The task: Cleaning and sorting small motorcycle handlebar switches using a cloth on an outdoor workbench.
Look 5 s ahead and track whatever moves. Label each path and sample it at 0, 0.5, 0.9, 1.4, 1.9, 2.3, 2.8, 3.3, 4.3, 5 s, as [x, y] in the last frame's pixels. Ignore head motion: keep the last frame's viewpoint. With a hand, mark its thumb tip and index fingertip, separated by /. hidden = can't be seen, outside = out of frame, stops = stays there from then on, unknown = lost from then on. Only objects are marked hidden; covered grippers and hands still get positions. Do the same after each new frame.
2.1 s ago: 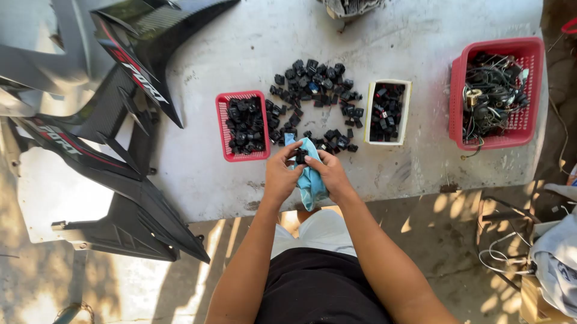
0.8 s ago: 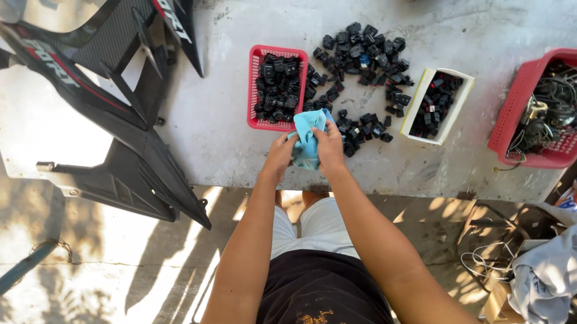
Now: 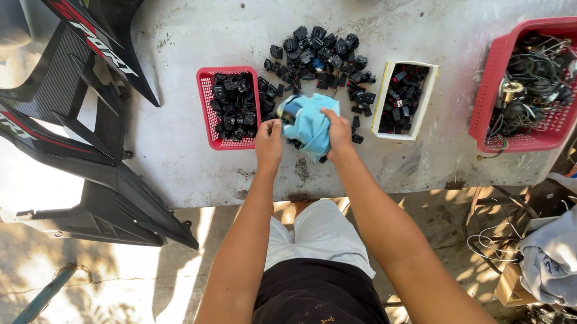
light blue cloth: [311, 123] [313, 81] [315, 84] [311, 88] [310, 98] [313, 109] [334, 148] [327, 235] outside outside
left hand: [278, 121]/[282, 123] [287, 99]/[292, 99] [286, 112]/[293, 111] [302, 82]/[296, 66] [306, 82]/[292, 69] [299, 97]/[295, 100] [317, 147]/[304, 124] [321, 257]/[323, 218] outside/[256, 310] outside
right hand: [324, 109]/[325, 117] [319, 65]/[326, 40] [319, 63]/[320, 54] [309, 69]/[315, 45] [306, 85]/[310, 73] [307, 116]/[304, 107] [354, 143]/[359, 120] [342, 238]/[336, 191] [272, 312]/[274, 289] outside/[260, 316]

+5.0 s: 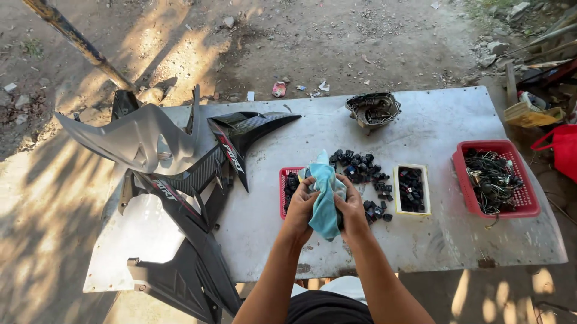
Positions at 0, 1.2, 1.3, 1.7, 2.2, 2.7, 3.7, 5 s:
light blue cloth: [324, 198] [358, 179] [359, 178] [342, 173] [345, 175] [341, 169] stops
left hand: [324, 189]/[317, 179] [353, 176]/[344, 162] [355, 178]/[346, 164] [337, 171]/[331, 159] [337, 171]/[335, 158] [332, 167]/[329, 149] [335, 170]/[340, 155] [334, 167]/[336, 155]
right hand: [332, 190]/[333, 176] [366, 168]/[356, 164] [362, 167]/[356, 167] [349, 165]/[342, 160] [347, 163]/[341, 157] [346, 165]/[339, 157] [349, 165]/[339, 163] [344, 165]/[344, 170]

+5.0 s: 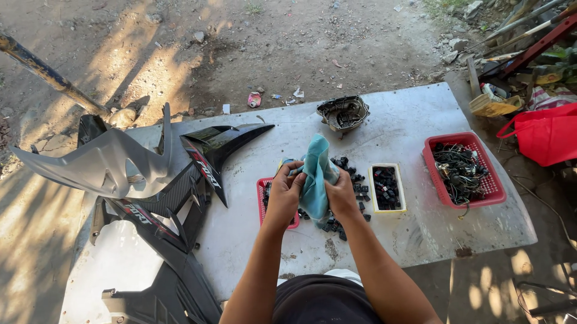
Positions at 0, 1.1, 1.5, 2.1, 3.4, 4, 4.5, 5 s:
light blue cloth: [315, 177] [316, 174] [316, 174] [319, 177] [321, 181] [318, 186] [314, 187] [321, 191]
small black handlebar switch: hidden hidden hidden [300, 171] [305, 172] [305, 171] [300, 172] [308, 181]
left hand: [304, 175]/[305, 163] [307, 174]/[299, 162] [302, 167]/[302, 157] [300, 171]/[292, 156] [314, 172]/[299, 164] [316, 177]/[304, 164] [313, 176]/[301, 159] [316, 186]/[306, 168]
right hand: [314, 172]/[314, 177] [315, 173]/[314, 170] [316, 176]/[314, 173] [327, 166]/[319, 168] [323, 175]/[321, 174] [321, 179]/[320, 177] [312, 182]/[309, 172] [320, 175]/[319, 176]

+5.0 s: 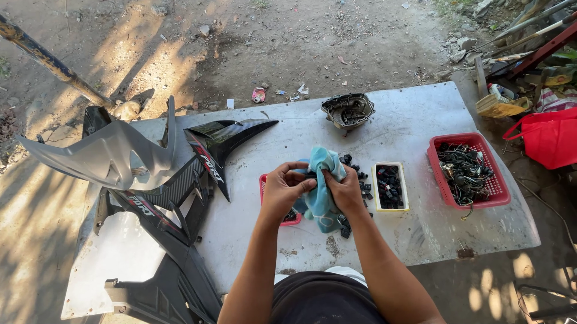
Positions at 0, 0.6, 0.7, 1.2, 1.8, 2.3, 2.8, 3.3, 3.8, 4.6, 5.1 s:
light blue cloth: [323, 188] [324, 186] [321, 187] [321, 191] [315, 197] [307, 199] [305, 191] [316, 184] [317, 189] [317, 189] [315, 183]
small black handlebar switch: [309, 177] [311, 179] [307, 174] [307, 173] [304, 182] [299, 185] [297, 177] [300, 175] [309, 175] [305, 168] [304, 168]
left hand: [318, 182]/[308, 165] [318, 178]/[305, 166] [310, 171]/[297, 161] [314, 179]/[304, 164] [310, 187]/[302, 173] [306, 193]/[295, 180] [299, 177]/[297, 171] [304, 176]/[306, 165] [306, 173]/[308, 160] [304, 162]/[304, 154] [305, 168]/[304, 153]
right hand: [322, 172]/[321, 173] [323, 175]/[323, 169] [317, 178]/[319, 171] [319, 181]/[322, 172] [318, 187]/[315, 178] [311, 187]/[314, 194] [311, 177]/[316, 186] [318, 182]/[317, 178] [323, 174]/[329, 186] [315, 175]/[317, 176] [318, 171]/[315, 165]

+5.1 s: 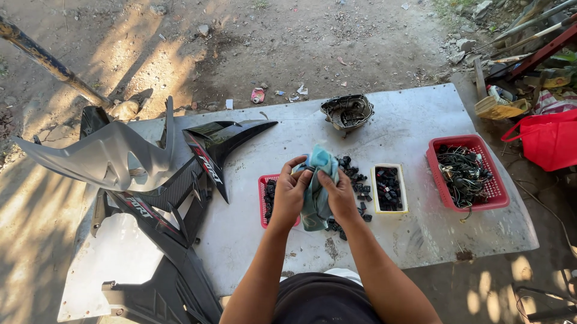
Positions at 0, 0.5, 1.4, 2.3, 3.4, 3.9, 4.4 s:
light blue cloth: [317, 186] [320, 193] [323, 191] [317, 196] [319, 195] [320, 208] [318, 204]
left hand: [308, 171]/[306, 156] [305, 171]/[319, 166] [314, 173]/[320, 172] [316, 189]/[320, 168] [312, 178]/[316, 171] [303, 174]/[312, 168] [312, 186]/[315, 171]
right hand: [319, 174]/[317, 168] [318, 176]/[319, 163] [329, 167]/[327, 166] [318, 175]/[319, 164] [327, 172]/[324, 163] [321, 169]/[313, 177] [318, 171]/[316, 177]

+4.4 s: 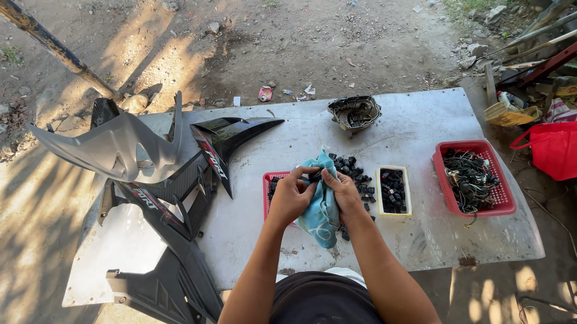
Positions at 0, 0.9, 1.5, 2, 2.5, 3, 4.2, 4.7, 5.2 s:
left hand: [316, 184]/[319, 169] [316, 180]/[316, 173] [315, 180]/[318, 176] [315, 176]/[313, 171] [322, 189]/[318, 167] [329, 192]/[323, 171] [306, 172]/[313, 202] [303, 171]/[314, 194] [313, 169]/[322, 194]
right hand: [322, 170]/[320, 176] [318, 170]/[311, 163] [324, 171]/[321, 168] [337, 165]/[324, 176] [328, 176]/[321, 174] [334, 168]/[327, 177] [321, 173]/[319, 165] [319, 175]/[312, 177] [326, 169]/[320, 179]

